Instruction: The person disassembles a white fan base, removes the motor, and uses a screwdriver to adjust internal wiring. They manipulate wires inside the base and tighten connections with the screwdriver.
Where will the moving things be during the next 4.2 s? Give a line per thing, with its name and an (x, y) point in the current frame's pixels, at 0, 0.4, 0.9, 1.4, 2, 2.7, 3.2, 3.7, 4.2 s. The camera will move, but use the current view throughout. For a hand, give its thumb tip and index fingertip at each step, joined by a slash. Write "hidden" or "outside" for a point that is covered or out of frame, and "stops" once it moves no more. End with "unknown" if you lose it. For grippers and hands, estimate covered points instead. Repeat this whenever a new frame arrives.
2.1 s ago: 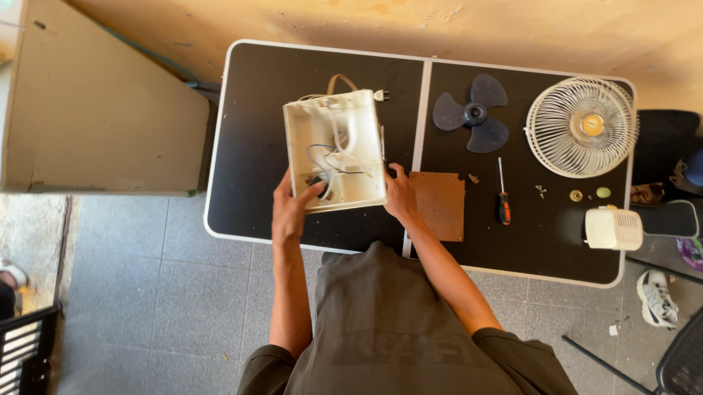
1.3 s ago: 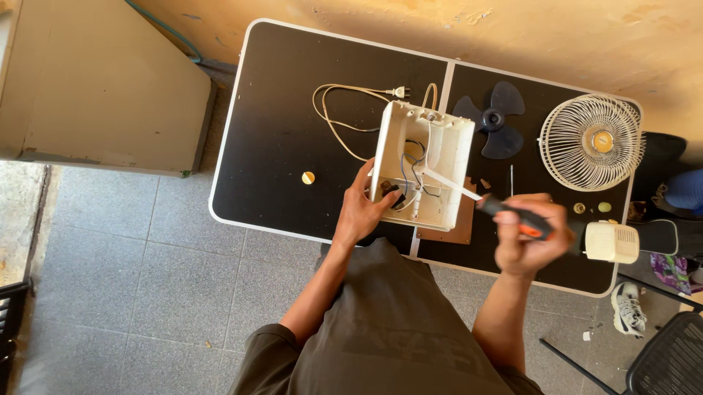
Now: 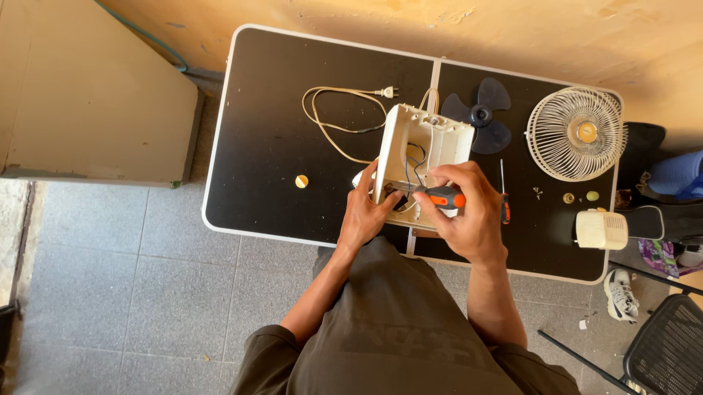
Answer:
large black and orange screwdriver: (426, 193) (423, 191) (420, 187) (415, 192) (409, 192) (412, 186) (411, 191) (413, 184) (405, 193)
right hand: (416, 194)/(437, 171) (430, 199)/(426, 175) (411, 201)/(433, 173) (414, 205)/(426, 187) (416, 204)/(417, 185) (411, 203)/(428, 178) (418, 204)/(419, 185) (412, 195)/(443, 178) (397, 204)/(410, 184)

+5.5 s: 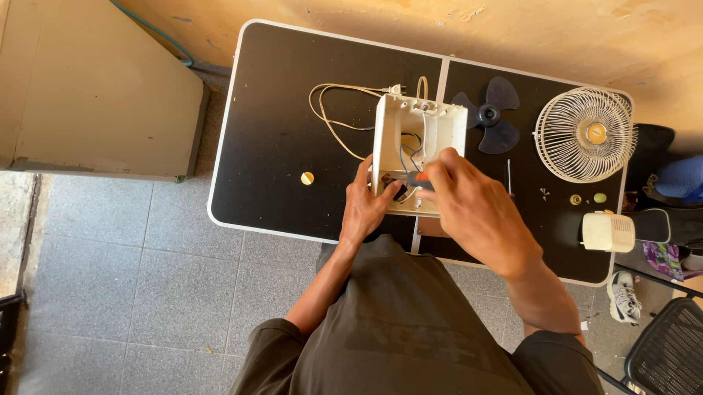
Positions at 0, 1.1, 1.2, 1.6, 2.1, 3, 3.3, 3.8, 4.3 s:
white plastic fan base with wiring: (418, 156) (425, 161) (424, 161) (421, 159) (422, 158) (409, 154) (404, 148) (404, 146) (413, 155)
large black and orange screwdriver: (413, 179) (422, 173) (423, 182) (421, 180) (412, 189) (430, 174) (539, 169) (501, 193) (508, 184)
right hand: (415, 193)/(430, 171) (417, 181)/(441, 164) (419, 184)/(441, 169) (420, 189)/(436, 168) (411, 195)/(418, 182) (426, 185)/(449, 157) (541, 188)/(554, 180) (495, 203)/(498, 201) (481, 195)/(482, 189)

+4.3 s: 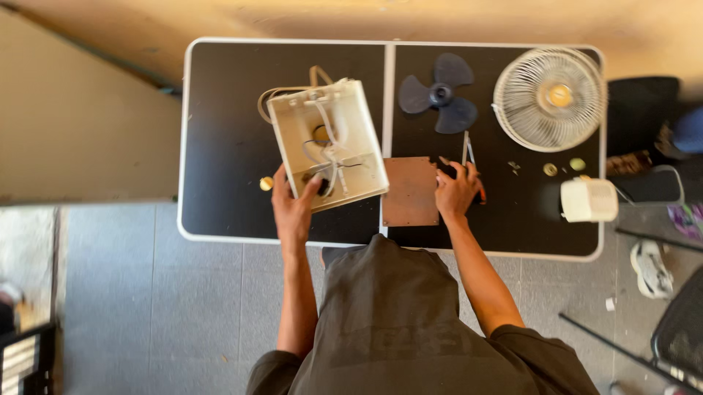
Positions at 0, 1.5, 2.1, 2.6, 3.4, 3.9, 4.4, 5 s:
white plastic fan base with wiring: (327, 146) (318, 140) (319, 138) (315, 136) (307, 136) (307, 135) stops
large black and orange screwdriver: (464, 162) (448, 170) stops
left hand: (316, 177)/(295, 158) (316, 191)/(290, 156) (311, 190)/(293, 161) (314, 185)/(292, 160) (310, 184)/(290, 162) (309, 182)/(290, 162) stops
right hand: (438, 177)/(438, 171) (323, 185)/(323, 181) (307, 182)/(306, 178) (307, 177)/(306, 177) stops

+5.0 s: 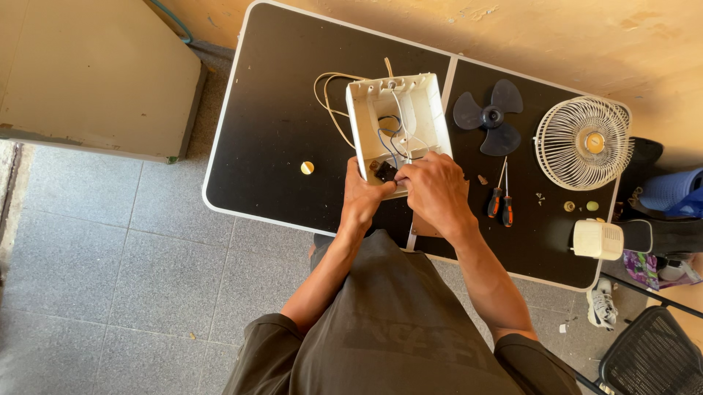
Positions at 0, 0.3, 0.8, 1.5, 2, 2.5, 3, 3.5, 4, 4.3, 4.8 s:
white plastic fan base with wiring: (399, 136) (398, 138) (404, 139) (405, 137) (407, 138) (409, 140) (409, 138) (412, 139) (411, 139) (414, 139) (418, 144)
left hand: (393, 183)/(374, 160) (394, 184)/(374, 160) (392, 186)/(379, 159) (394, 170)/(383, 158) (395, 171)/(385, 158) (399, 172)/(386, 158) (400, 171)/(386, 156) (401, 172)/(388, 155) (402, 172)/(388, 153) (403, 173)/(391, 154) (402, 175)/(392, 158)
right hand: (402, 180)/(401, 179) (401, 180)/(400, 179) (402, 182)/(409, 180) (416, 178)/(414, 175) (408, 176)/(412, 174) (410, 178)/(413, 173) (415, 173)/(415, 172) (419, 176)/(417, 168) (415, 174)/(417, 169) (417, 176)/(419, 169) (421, 182)/(416, 160)

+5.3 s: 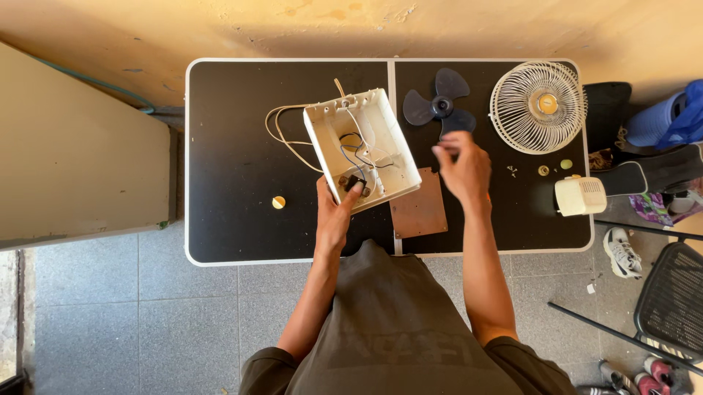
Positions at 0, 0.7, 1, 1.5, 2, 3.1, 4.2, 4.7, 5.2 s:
white plastic fan base with wiring: (362, 151) (364, 152) (352, 146) (337, 147) (332, 148) (334, 152) (353, 158) (356, 161) (347, 154)
large black and orange screwdriver: (467, 172) (476, 168) (486, 148) (408, 194) (385, 189) (390, 180) (382, 194) stops
left hand: (360, 187)/(342, 172) (364, 198)/(343, 173) (352, 190)/(331, 170) (340, 196)/(321, 175) (339, 194)/(316, 177) (340, 200)/(320, 183) (355, 204)/(334, 182) (356, 203)/(333, 181) (353, 199)/(330, 177)
right hand: (436, 150)/(448, 140) (469, 180)/(482, 176) (499, 158)/(496, 156) (411, 189)/(431, 186) (382, 181)/(401, 182) (385, 167)/(409, 167) (367, 193)/(380, 182) (375, 200)/(392, 175) (376, 205)/(399, 185)

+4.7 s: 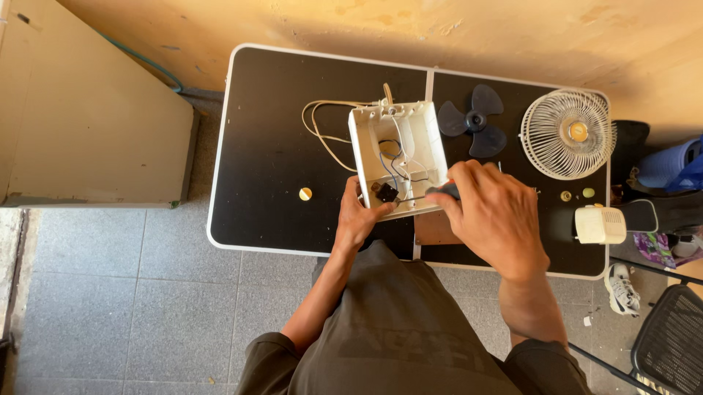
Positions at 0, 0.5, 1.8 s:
white plastic fan base with wiring: (400, 160) (393, 153) (390, 150)
large black and orange screwdriver: (435, 193) (428, 193) (422, 202)
right hand: (430, 200)/(452, 178) (426, 205)/(453, 189) (427, 214)/(426, 200)

